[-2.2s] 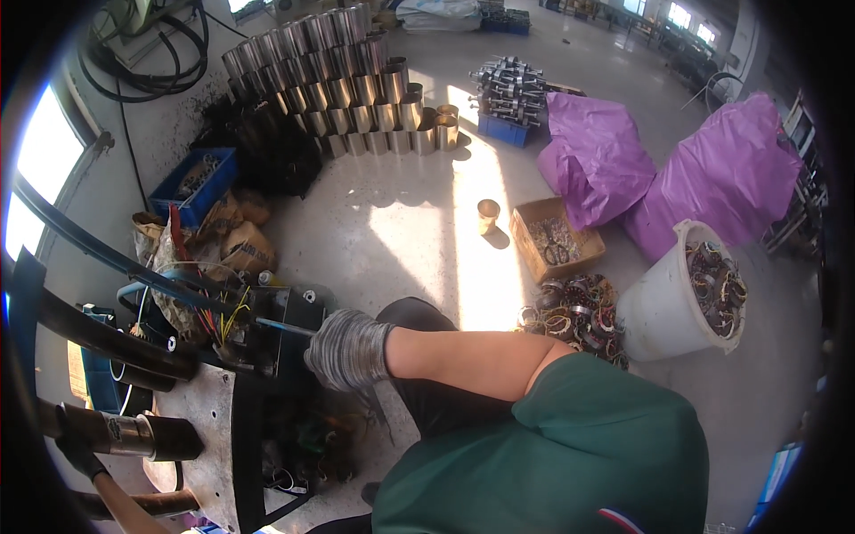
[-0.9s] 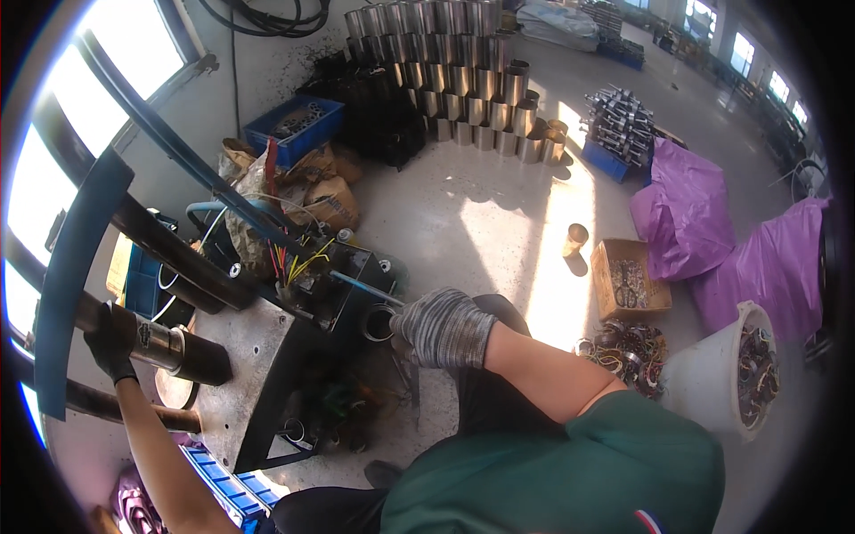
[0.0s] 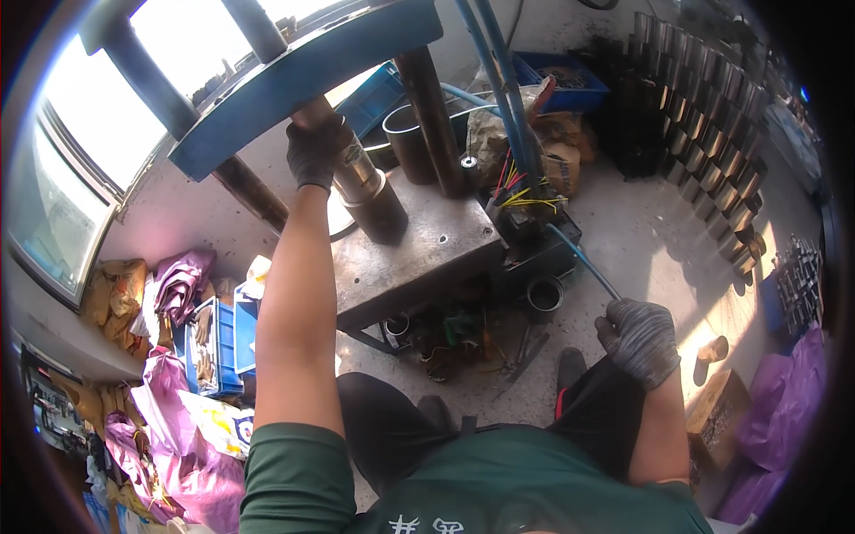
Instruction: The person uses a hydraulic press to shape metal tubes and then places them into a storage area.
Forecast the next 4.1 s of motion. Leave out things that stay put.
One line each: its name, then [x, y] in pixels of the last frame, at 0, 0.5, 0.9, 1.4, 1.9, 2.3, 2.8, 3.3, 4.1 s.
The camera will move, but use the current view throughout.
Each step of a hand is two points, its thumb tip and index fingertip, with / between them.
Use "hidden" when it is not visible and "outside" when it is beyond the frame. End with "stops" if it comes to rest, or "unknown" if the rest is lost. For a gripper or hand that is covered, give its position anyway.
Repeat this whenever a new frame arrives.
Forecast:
blue press lever with ball knob: [586, 264] [589, 262] [591, 258] [592, 216] [587, 192] [584, 174] [587, 183] [583, 234] [594, 235]
short narrow metal tube: [314, 117] [322, 125] [326, 132] [330, 133] [352, 192] [372, 240] hidden hidden [334, 259]
shiny steel housing tube: [354, 171] [354, 171] [354, 171] [354, 171] [354, 171] [354, 171] [354, 171] [341, 161] [418, 289]
left hand: [348, 122]/[305, 125] [352, 126]/[313, 130] [352, 129]/[318, 134] [352, 136]/[307, 123] [366, 128]/[324, 108] [394, 238]/[359, 214] [355, 223]/[332, 201] [367, 152]/[329, 139] [381, 283]/[437, 273]
right hand: [605, 324]/[617, 325] [607, 320]/[620, 323] [613, 315]/[624, 319] [622, 191]/[616, 172] [572, 72]/[560, 39] [573, 94]/[579, 78] [585, 118]/[590, 115] [604, 237]/[594, 226] [512, 303]/[505, 286]

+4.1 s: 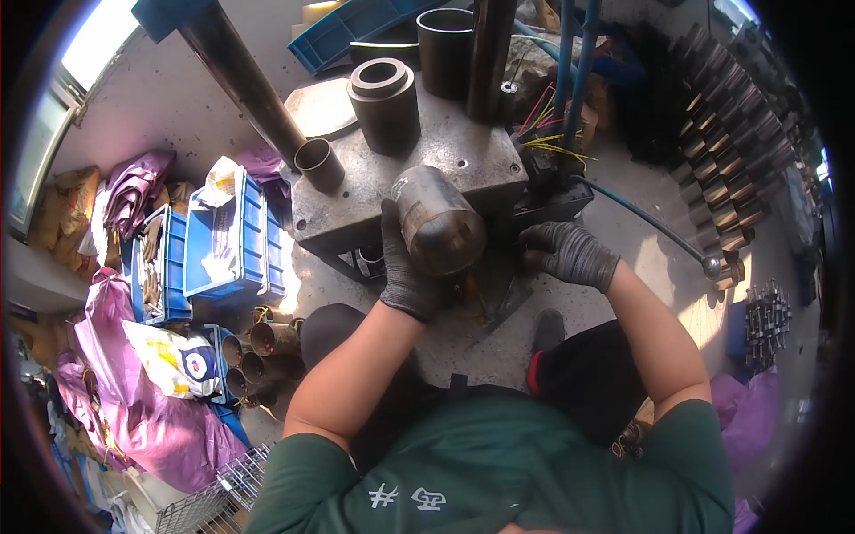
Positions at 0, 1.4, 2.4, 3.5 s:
shiny steel housing tube: [437, 220] [622, 387] [687, 364] [687, 364]
left hand: [384, 204]/[451, 203] [484, 314]/[486, 296] [236, 366]/[232, 356] [330, 426]/[308, 421]
right hand: [532, 258]/[524, 236] [606, 376]/[601, 376] [593, 342]/[591, 339] [568, 272]/[562, 261]

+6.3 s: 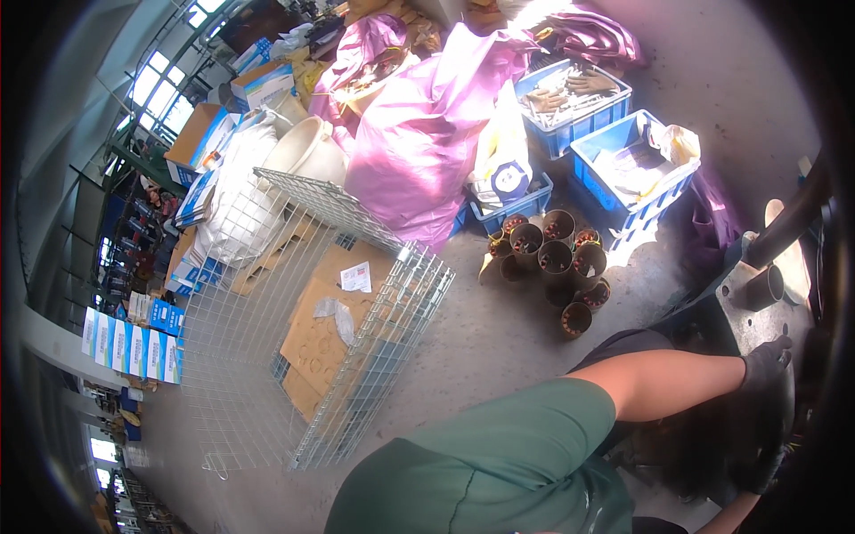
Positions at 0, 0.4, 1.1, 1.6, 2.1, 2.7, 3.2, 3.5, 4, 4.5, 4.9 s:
wide dark steel sleeve: hidden hidden [761, 394] [801, 345] [805, 338] stops
thick-walled steel insert sleeve: hidden hidden [738, 327] [737, 322] [757, 370] [765, 382] [757, 389] [771, 382] [760, 400] [784, 404] [783, 402]
motor stator with colored wires: hidden hidden hidden hidden hidden hidden hidden [772, 341] [755, 356] [758, 403] [735, 443]
left hand: [780, 342]/[778, 351] [777, 357]/[781, 334] [741, 280]/[738, 260] [738, 278]/[735, 261] [756, 336]/[761, 316] [770, 349]/[777, 329] [768, 361]/[775, 333] [767, 362]/[784, 324] [764, 331]/[769, 326] [769, 368]/[785, 348] [745, 445]/[776, 419]

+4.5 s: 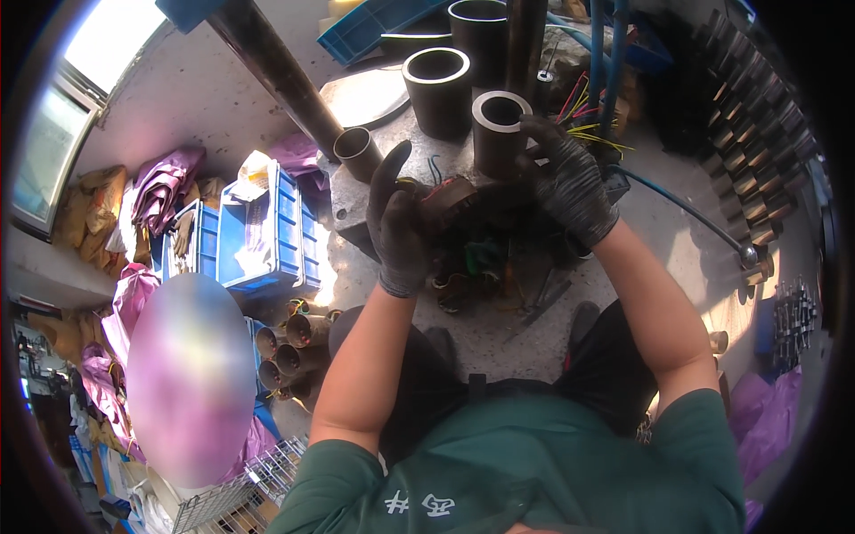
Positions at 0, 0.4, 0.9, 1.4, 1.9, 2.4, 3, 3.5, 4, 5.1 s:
motor stator with colored wires: [452, 204] [498, 238] [619, 238] [674, 426] [648, 462] hidden hidden hidden hidden hidden
steel housing tube with wired stator: hidden hidden hidden hidden hidden hidden [295, 357] [296, 357] [296, 369] [347, 83]
left hand: [402, 194]/[404, 151] [482, 244]/[476, 177] [489, 207]/[497, 178] [470, 245]/[486, 225] [456, 248]/[468, 233] [317, 224]/[313, 202] [359, 386]/[348, 381] [329, 355]/[302, 364] [313, 369]/[307, 374] [325, 98]/[331, 88]
right hand: [520, 164]/[519, 139] [503, 226]/[485, 231] [626, 243]/[628, 224] [681, 422]/[686, 426] [653, 457]/[662, 459] [672, 428]/[676, 427] [653, 234]/[652, 232] [584, 297]/[574, 282] [566, 291]/[551, 272] [541, 271]/[529, 255]

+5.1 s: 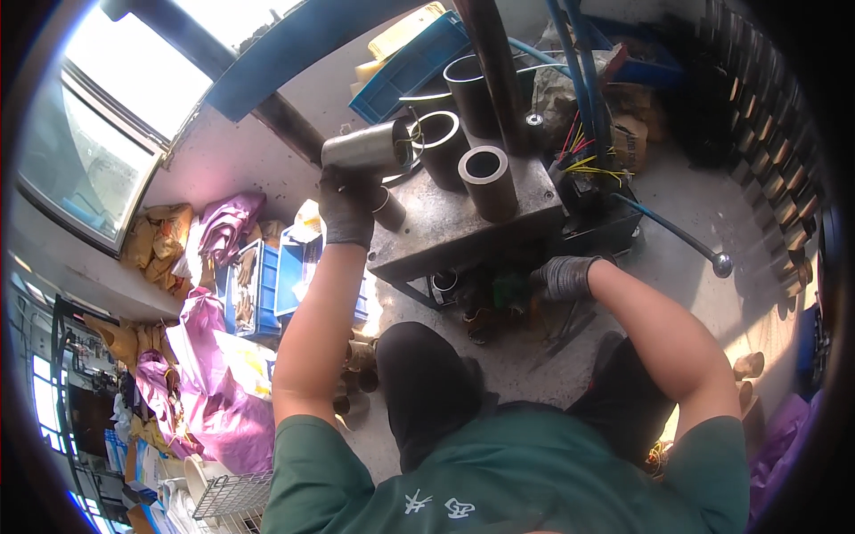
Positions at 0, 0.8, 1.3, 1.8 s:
steel housing tube with wired stator: [366, 151] [414, 108] stops
left hand: [346, 168]/[353, 157] [396, 66]/[394, 80] [406, 99]/[394, 107] [415, 104]/[396, 96]

